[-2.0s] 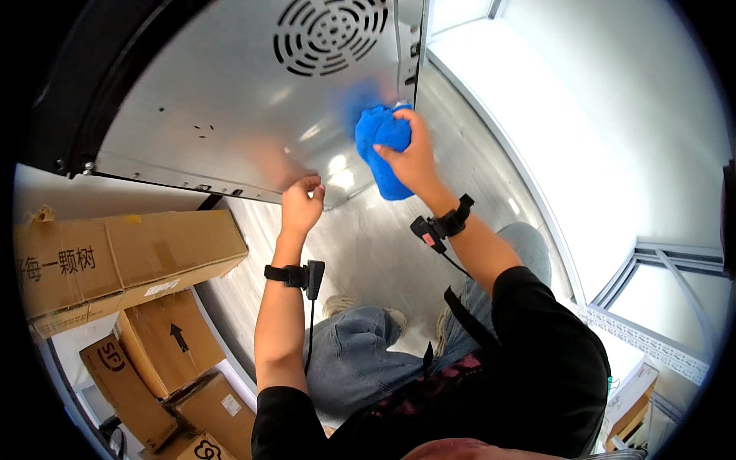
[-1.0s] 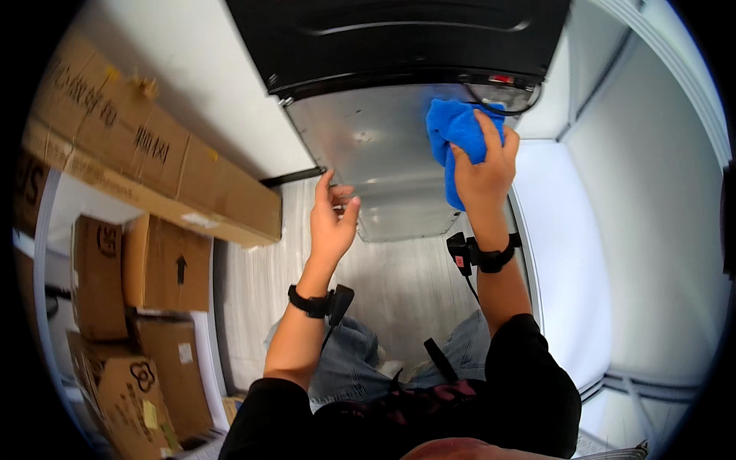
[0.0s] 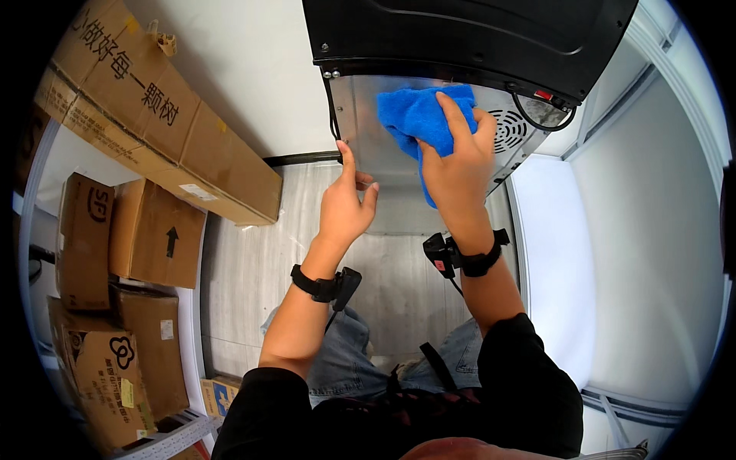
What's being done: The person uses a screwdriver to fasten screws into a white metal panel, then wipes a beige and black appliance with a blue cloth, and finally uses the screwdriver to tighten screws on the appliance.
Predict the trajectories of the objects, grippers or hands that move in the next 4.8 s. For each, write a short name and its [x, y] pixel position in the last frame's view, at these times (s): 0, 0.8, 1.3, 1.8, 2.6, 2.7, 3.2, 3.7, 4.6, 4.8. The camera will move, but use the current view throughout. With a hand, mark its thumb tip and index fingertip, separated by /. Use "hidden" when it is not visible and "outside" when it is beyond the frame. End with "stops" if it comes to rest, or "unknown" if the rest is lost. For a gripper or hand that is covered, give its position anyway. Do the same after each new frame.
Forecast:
folded blue cloth: [423, 122] [437, 120] [467, 163] [483, 216] [690, 180] hidden hidden hidden hidden hidden
left hand: [372, 187]/[338, 141] [375, 182]/[343, 134] [383, 177]/[350, 136] [492, 233]/[487, 196] unknown
right hand: [424, 140]/[439, 97] [445, 143]/[461, 92] [464, 177]/[494, 139] [481, 229]/[514, 207] unknown

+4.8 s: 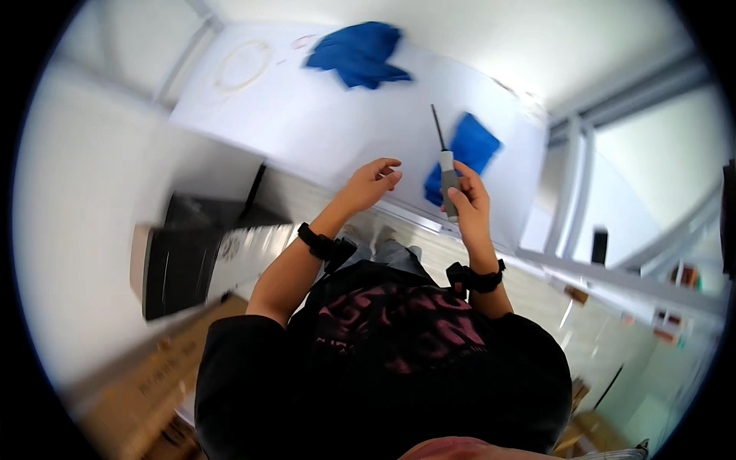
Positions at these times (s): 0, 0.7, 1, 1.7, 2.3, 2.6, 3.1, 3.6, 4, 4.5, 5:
gray-handled screwdriver: [447, 164] [225, 272] [202, 283] [196, 281] [195, 277] [194, 277] [192, 276] [193, 277] stops
left hand: [396, 172]/[396, 162] [183, 279]/[189, 270] [164, 281]/[166, 272] [159, 275]/[159, 267] [159, 273]/[159, 265] [158, 274]/[163, 271] [157, 273]/[161, 276] [159, 273]/[163, 273] stops
right hand: [449, 190]/[453, 163] [207, 307]/[203, 289] [182, 315]/[186, 301] [178, 304]/[179, 300] [175, 301]/[178, 297] [177, 307]/[177, 293] [174, 306]/[176, 292] [176, 308]/[179, 294] stops

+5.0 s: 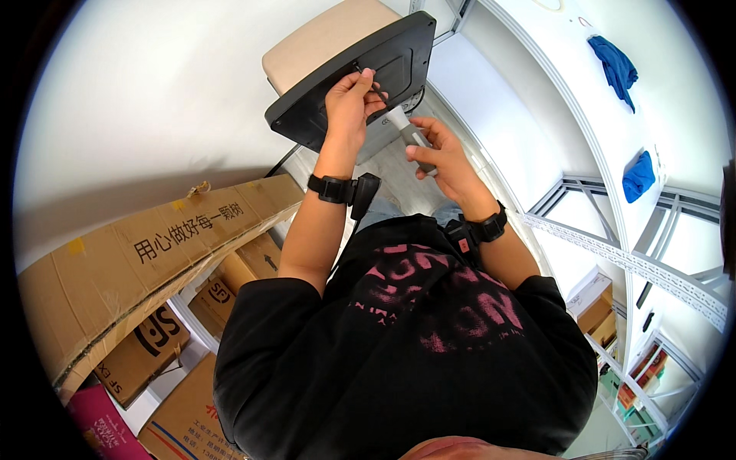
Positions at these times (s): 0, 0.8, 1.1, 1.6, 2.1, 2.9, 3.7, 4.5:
gray-handled screwdriver: [400, 120] [399, 122] [402, 121] [402, 119] [404, 116] [401, 119] [406, 120] [426, 128]
small screw: hidden [356, 63] [358, 63] [355, 63] [360, 63] [358, 64] [357, 62] [371, 65]
left hand: [365, 70]/[375, 74] [364, 69]/[377, 70] [364, 70]/[377, 68] [362, 71]/[374, 68] [364, 68]/[377, 68] [366, 69]/[377, 68] [363, 70]/[375, 63] [366, 67]/[387, 64]
right hand: [412, 144]/[409, 123] [422, 140]/[406, 124] [414, 149]/[411, 121] [417, 144]/[411, 122] [421, 137]/[413, 117] [409, 148]/[410, 119] [423, 140]/[414, 119] [446, 148]/[435, 126]

